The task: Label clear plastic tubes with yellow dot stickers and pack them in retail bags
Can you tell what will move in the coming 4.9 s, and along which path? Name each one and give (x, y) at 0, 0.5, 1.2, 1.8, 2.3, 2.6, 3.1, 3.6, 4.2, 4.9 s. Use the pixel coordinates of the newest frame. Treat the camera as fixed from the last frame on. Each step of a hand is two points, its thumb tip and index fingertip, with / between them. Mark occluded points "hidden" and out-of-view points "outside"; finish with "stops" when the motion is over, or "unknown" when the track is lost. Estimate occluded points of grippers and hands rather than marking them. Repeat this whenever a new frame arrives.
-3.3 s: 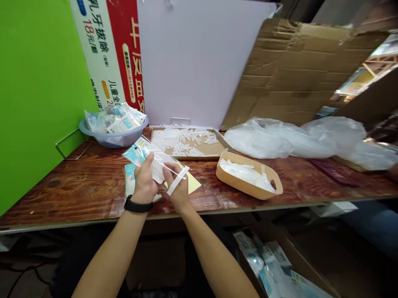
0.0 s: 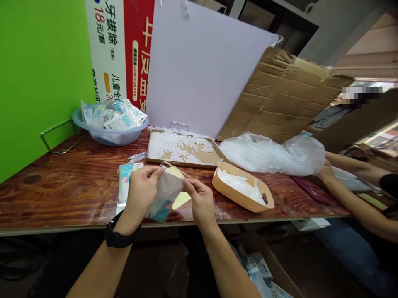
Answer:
clear retail bag with teal printed card: (164, 195) (182, 169) (163, 148) (174, 160) (198, 149) (179, 142) (186, 143) (193, 146) (193, 148) (191, 155)
white adhesive backing strip: (176, 170) (184, 166) (146, 166) (157, 168) (178, 147) (168, 144) (173, 146) (181, 152) (187, 152) (194, 157)
left hand: (163, 167)/(166, 171) (169, 167)/(168, 177) (129, 156)/(131, 156) (134, 148)/(144, 153) (175, 172)/(181, 178) (167, 166)/(167, 178) (169, 167)/(171, 177) (170, 168)/(173, 180) (169, 169)/(170, 184) (172, 173)/(172, 187)
right hand: (184, 180)/(180, 182) (196, 182)/(192, 186) (164, 176)/(164, 184) (170, 180)/(168, 190) (179, 173)/(175, 177) (179, 169)/(176, 173) (174, 175)/(172, 173) (176, 171)/(171, 172) (169, 174)/(171, 173) (176, 178)/(178, 181)

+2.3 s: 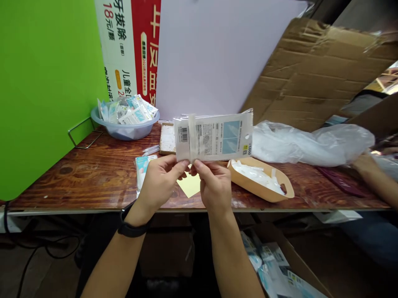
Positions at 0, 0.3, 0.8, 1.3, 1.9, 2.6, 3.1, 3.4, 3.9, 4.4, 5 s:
clear retail bag with teal printed card: (213, 137) (193, 133) (201, 133) (208, 135) (208, 137) (206, 144) (197, 149) (192, 144) (194, 150) (184, 151) (196, 170)
white adhesive backing strip: (193, 137) (182, 135) (188, 137) (196, 142) (202, 141) (209, 146) (197, 138) (188, 133) (186, 139) (171, 147) (199, 156)
left hand: (191, 160)/(197, 166) (184, 156)/(183, 167) (185, 156)/(187, 165) (186, 157)/(189, 168) (185, 158)/(186, 172) (188, 162)/(189, 175) (187, 162)/(192, 168) (182, 160)/(186, 164) (183, 163)/(187, 161) (178, 154)/(179, 147) (192, 171)/(196, 164)
right hand: (195, 161)/(191, 165) (195, 158)/(191, 162) (191, 163)/(188, 162) (192, 159)/(187, 161) (186, 162)/(187, 162) (192, 165)/(193, 169) (210, 153)/(211, 158) (188, 170)/(187, 152) (189, 169)/(184, 164) (179, 177)/(174, 174) (210, 154)/(208, 159)

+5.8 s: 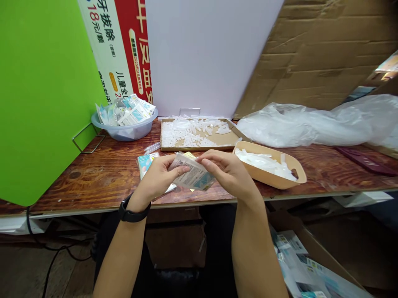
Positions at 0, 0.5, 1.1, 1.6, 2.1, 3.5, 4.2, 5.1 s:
clear retail bag with teal printed card: (193, 172) (187, 180) (188, 183) (174, 210) (126, 106) stops
white adhesive backing strip: hidden hidden hidden (212, 149) (215, 146) (245, 147) hidden hidden
left hand: (191, 167)/(187, 169) (188, 167)/(184, 168) (184, 159)/(178, 171) (186, 187)/(178, 192) (126, 139)/(119, 136) (149, 143)/(146, 139) (137, 142)/(137, 136) (150, 152)/(150, 151)
right hand: (200, 160)/(195, 165) (192, 166)/(194, 173) (190, 163)/(193, 170) (227, 145)/(219, 148) (225, 149)/(219, 150) (252, 149)/(252, 155) (178, 154)/(186, 147) (180, 157)/(182, 157)

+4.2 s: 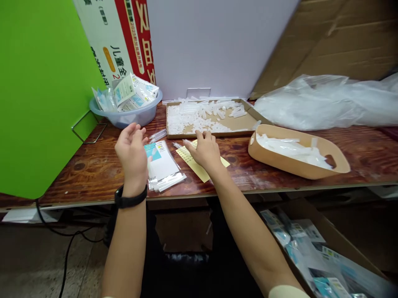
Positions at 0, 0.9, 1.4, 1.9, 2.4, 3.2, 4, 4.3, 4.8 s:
clear retail bag with teal printed card: (162, 162) (162, 162) (162, 162) (162, 162) (162, 162) (162, 162) (162, 162) (165, 160) (172, 149)
bunch of clear plastic tubes: hidden (189, 144) (184, 143) (186, 141) (216, 133) (227, 134) (223, 139) (221, 139) (205, 155)
single clear plastic tube: hidden (157, 129) (157, 129) (144, 129) (161, 127) hidden (190, 137) stops
single clear plastic tube: hidden hidden hidden hidden (198, 144) hidden (187, 140) (185, 142) hidden
left hand: (140, 129)/(139, 122) (156, 140)/(155, 140) (181, 147)/(179, 145) (162, 134)/(158, 127) (157, 131)/(156, 128) (194, 145)/(196, 146) (183, 139)/(181, 136) (182, 185)/(178, 179) (180, 152)/(182, 158)
right hand: (187, 142)/(196, 134) (189, 145)/(191, 145) (185, 144)/(187, 137) (192, 139)/(193, 140) (224, 130)/(225, 132) (237, 132)/(236, 134) (231, 136)/(230, 136) (229, 137)/(229, 138) (212, 151)/(210, 152)

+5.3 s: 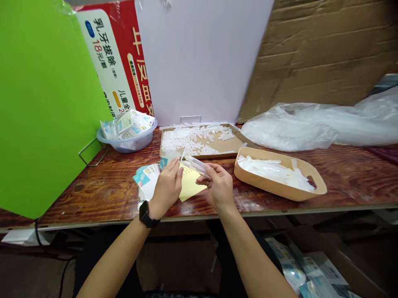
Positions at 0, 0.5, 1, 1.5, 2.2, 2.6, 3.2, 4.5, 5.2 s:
clear retail bag with teal printed card: (172, 161) (165, 163) (158, 165) (150, 157) (155, 148) (137, 158) (147, 155) (160, 164) (151, 189)
bunch of clear plastic tubes: (198, 166) (185, 165) (175, 166) (167, 163) (163, 151) (140, 158) (147, 151) (157, 165) hidden
left hand: (183, 168)/(184, 159) (171, 162)/(180, 159) (156, 156)/(167, 156) (155, 162)/(165, 155) (179, 189)/(176, 167) (142, 154)/(143, 145) (142, 153)/(158, 145) (152, 165)/(116, 132) (149, 158)/(154, 165)
right hand: (203, 164)/(205, 166) (190, 173)/(194, 168) (179, 170)/(184, 167) (169, 168)/(176, 167) (179, 162)/(184, 157) (159, 169)/(162, 165) (157, 173)/(163, 162) (172, 173)/(177, 181) (168, 169)/(168, 165)

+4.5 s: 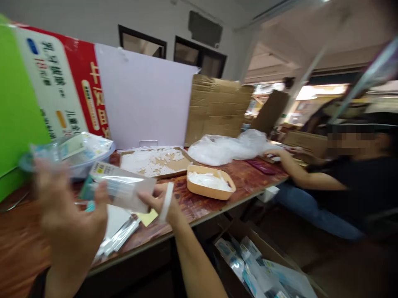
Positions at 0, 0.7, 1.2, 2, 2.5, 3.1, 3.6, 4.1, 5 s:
clear retail bag with teal printed card: (123, 188) (115, 217) (125, 190) (121, 169) (143, 172) (145, 172) (140, 170) (139, 171) (141, 175)
left hand: (116, 189)/(79, 159) (111, 183)/(117, 190) (111, 184)/(115, 190) (97, 183)/(102, 186) (121, 195)/(128, 199) (128, 197)/(136, 200) stops
right hand: (135, 195)/(140, 203) (132, 192)/(130, 188) (140, 186)/(136, 188) (139, 191)/(149, 176) (130, 202)/(130, 194) (133, 199)/(139, 200) (135, 197)/(140, 198) (138, 196)/(143, 197) (132, 201)/(137, 202)

